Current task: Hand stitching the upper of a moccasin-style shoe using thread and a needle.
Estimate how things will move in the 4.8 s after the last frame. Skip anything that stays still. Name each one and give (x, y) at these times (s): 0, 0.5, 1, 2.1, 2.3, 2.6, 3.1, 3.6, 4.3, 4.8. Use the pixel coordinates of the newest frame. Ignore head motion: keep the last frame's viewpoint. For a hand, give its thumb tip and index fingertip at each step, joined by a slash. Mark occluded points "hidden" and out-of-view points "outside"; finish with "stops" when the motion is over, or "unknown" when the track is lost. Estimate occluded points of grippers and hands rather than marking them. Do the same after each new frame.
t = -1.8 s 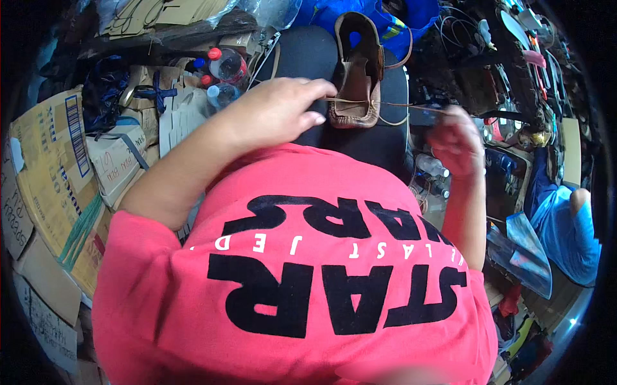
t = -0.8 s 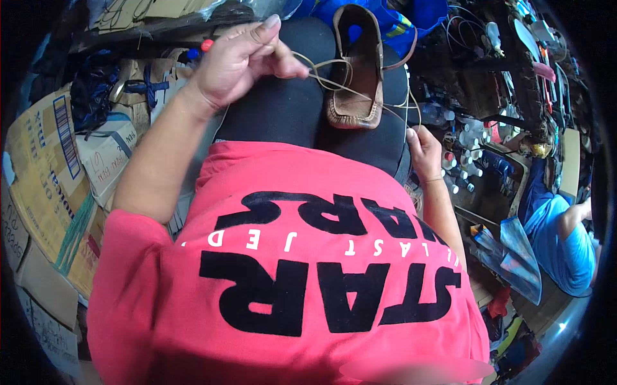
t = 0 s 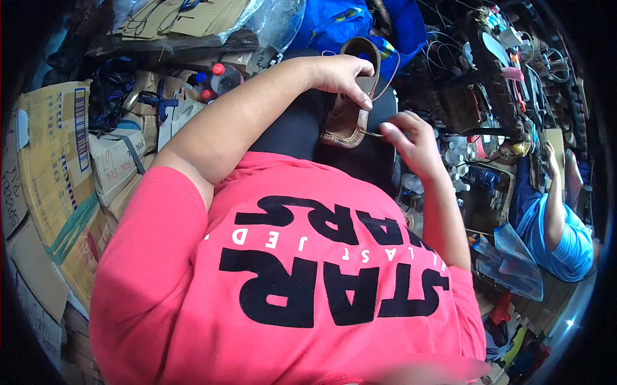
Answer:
tan stitching thread: (371, 134) (375, 140) (372, 138) (343, 113) (343, 113) (336, 84) (305, 89) (347, 111) (350, 105) (301, 104)
left hand: (369, 107)/(369, 82) (367, 108)/(362, 97) (362, 112)/(368, 106) (365, 116)/(373, 114) (365, 117)/(372, 113) (318, 37)/(329, 33) (167, 28)/(179, 6) (331, 120)/(335, 114) (330, 93)/(335, 93) (81, 39)/(80, 36)
right hand: (389, 123)/(391, 124) (387, 156)/(396, 161) (387, 138)/(379, 127) (385, 133)/(379, 125) (376, 131)/(374, 123) (385, 137)/(378, 127) (380, 144)/(370, 127) (378, 145)/(370, 128) (385, 137)/(374, 125) (380, 139)/(372, 128)

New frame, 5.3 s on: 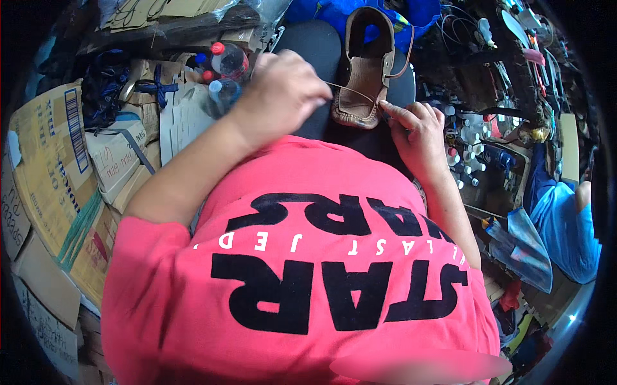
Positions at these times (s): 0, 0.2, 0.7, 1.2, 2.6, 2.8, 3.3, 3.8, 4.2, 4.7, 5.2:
brown leather moccasin shoe: (364, 69) (364, 69) (364, 69) (371, 67) (367, 67) (367, 67) (367, 67) (355, 67) (369, 66) (363, 70) (371, 35)
tan stitching thread: (349, 90) (365, 92) (368, 97) (375, 101) (391, 115) (399, 109) (390, 113) (388, 81) (391, 108) (378, 108) (411, 108)
left hand: (312, 94)/(317, 89) (342, 95)/(348, 89) (348, 96)/(357, 94) (362, 98)/(369, 98) (359, 100)/(358, 97) (367, 101)/(366, 100) (362, 106)/(363, 101) (320, 94)/(333, 91) (358, 98)/(365, 96) (335, 105)/(344, 106) (381, 128)/(383, 121)
right hand: (397, 122)/(386, 107) (399, 121)/(388, 105) (399, 109)/(386, 100) (400, 115)/(386, 98) (398, 111)/(403, 111) (421, 121)/(425, 121) (400, 103)/(398, 99) (457, 104)/(453, 97) (406, 111)/(407, 103) (400, 109)/(395, 109) (472, 79)/(460, 73)

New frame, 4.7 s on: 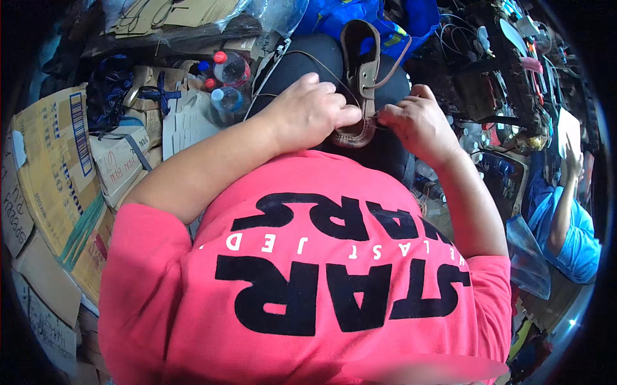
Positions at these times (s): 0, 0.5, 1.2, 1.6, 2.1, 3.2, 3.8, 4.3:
brown leather moccasin shoe: (361, 82) (367, 51) (367, 51) (370, 91) (368, 89) (369, 87) (364, 92) (360, 79)
tan stitching thread: (375, 119) (406, 121) (353, 103) (348, 107) (348, 107) (348, 107) (350, 100) (373, 103)
left hand: (334, 116)/(342, 117) (376, 141)/(378, 135) (231, 69)/(230, 50) (378, 108)/(382, 79) (377, 107)/(379, 98) (369, 109)/(375, 107) (362, 95)/(372, 86) (288, 65)/(279, 67)
right hand: (397, 120)/(392, 119) (467, 90)/(455, 84) (456, 169)/(456, 164) (404, 109)/(400, 103) (393, 114)/(389, 107) (402, 120)/(388, 113) (383, 108)/(380, 103) (493, 126)/(485, 115)

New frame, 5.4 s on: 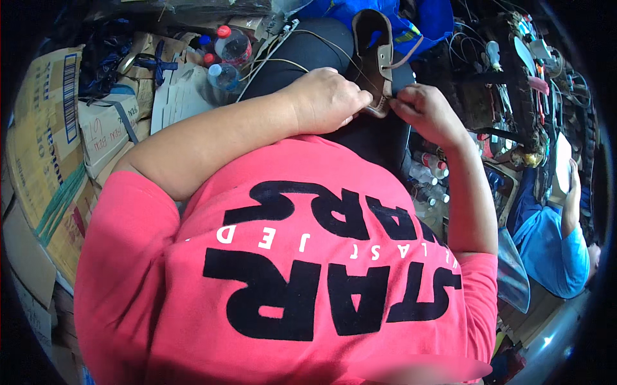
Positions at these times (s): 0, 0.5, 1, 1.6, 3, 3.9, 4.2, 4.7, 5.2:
brown leather moccasin shoe: (372, 65) (374, 65) (373, 65) (371, 78) (374, 79) (376, 66) stops
tan stitching thread: (347, 58) (397, 108) (399, 117) (355, 83) (355, 83) (378, 91) stops
metal sewing needle: hidden hidden hidden (395, 101) (388, 94) stops
left hand: (348, 116)/(363, 102) (351, 119)/(361, 104) (351, 115)/(360, 99) (380, 82)/(384, 71) (379, 90)/(388, 83) (361, 85)/(367, 82) (359, 84)/(365, 80) (362, 85)/(369, 81) (356, 87)/(366, 84)
right hand: (395, 106)/(405, 109) (409, 97)/(409, 107) (436, 126)/(435, 128) (410, 110)/(404, 102) (400, 100)/(395, 94) (405, 109)/(394, 95) (405, 105)/(393, 94) (403, 106)/(392, 93) (399, 107)/(392, 93)

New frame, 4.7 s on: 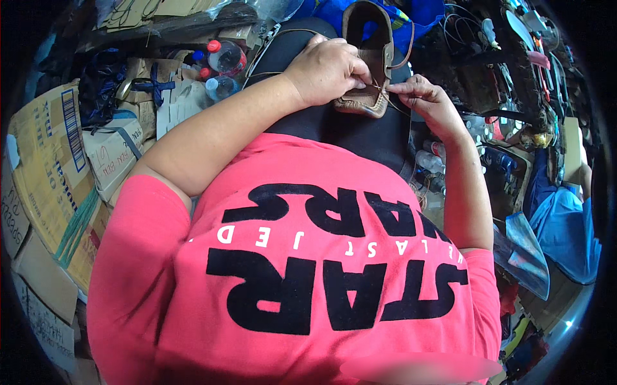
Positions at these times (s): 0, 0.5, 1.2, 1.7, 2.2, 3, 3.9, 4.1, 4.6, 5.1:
tan stitching thread: (375, 85) (374, 85) (350, 43) (373, 89) (398, 91) (367, 90) (354, 80) (356, 100) stops
metal sewing needle: (381, 89) (381, 88) (382, 87) (389, 91) hidden hidden hidden (400, 81) (386, 93) (387, 95)
left hand: (356, 83)/(363, 78) (351, 85)/(360, 82) (366, 91)/(366, 78) (355, 86)/(356, 82) (366, 101)/(367, 91) (300, 88)/(307, 87) (187, 45)/(184, 30) (358, 81)/(360, 43) (374, 89)/(377, 81) (374, 92)/(377, 85)
right hand: (402, 99)/(388, 88) (397, 101)/(388, 88) (391, 96)/(384, 84) (390, 96)/(394, 94) (429, 95)/(435, 93) (425, 107)/(420, 99) (464, 148)/(463, 144) (417, 94)/(412, 86) (397, 97)/(393, 91) (399, 101)/(394, 95)

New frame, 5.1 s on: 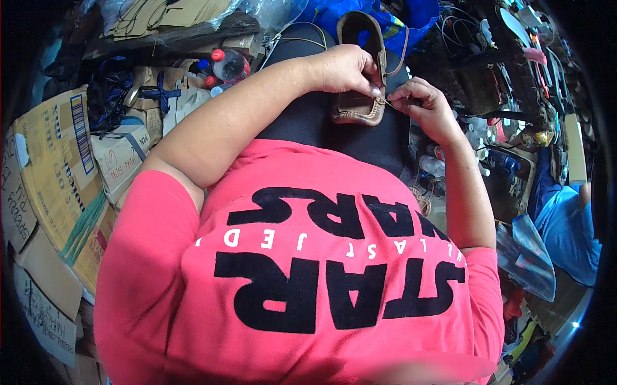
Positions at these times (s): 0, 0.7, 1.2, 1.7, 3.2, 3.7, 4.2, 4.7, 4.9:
tan stitching thread: (355, 107) (355, 107) (365, 102) (381, 96) (352, 94) (355, 85) (350, 90) stops
metal sewing needle: (386, 100) hidden hidden hidden hidden (398, 105) (390, 105) (389, 106) (384, 100)
left hand: (373, 97)/(375, 90) (358, 90)/(367, 85) (364, 85)/(372, 71) (334, 84)/(337, 79) (384, 89)/(374, 72) (378, 92)/(379, 85) (376, 94)/(382, 86) stops
right hand: (398, 106)/(393, 100) (388, 104)/(383, 102) (384, 102)/(380, 95) (507, 143)/(497, 139) (381, 109)/(389, 106) (410, 126)/(408, 121) (409, 119)/(398, 107) (408, 116)/(399, 106) (400, 112)/(392, 100)

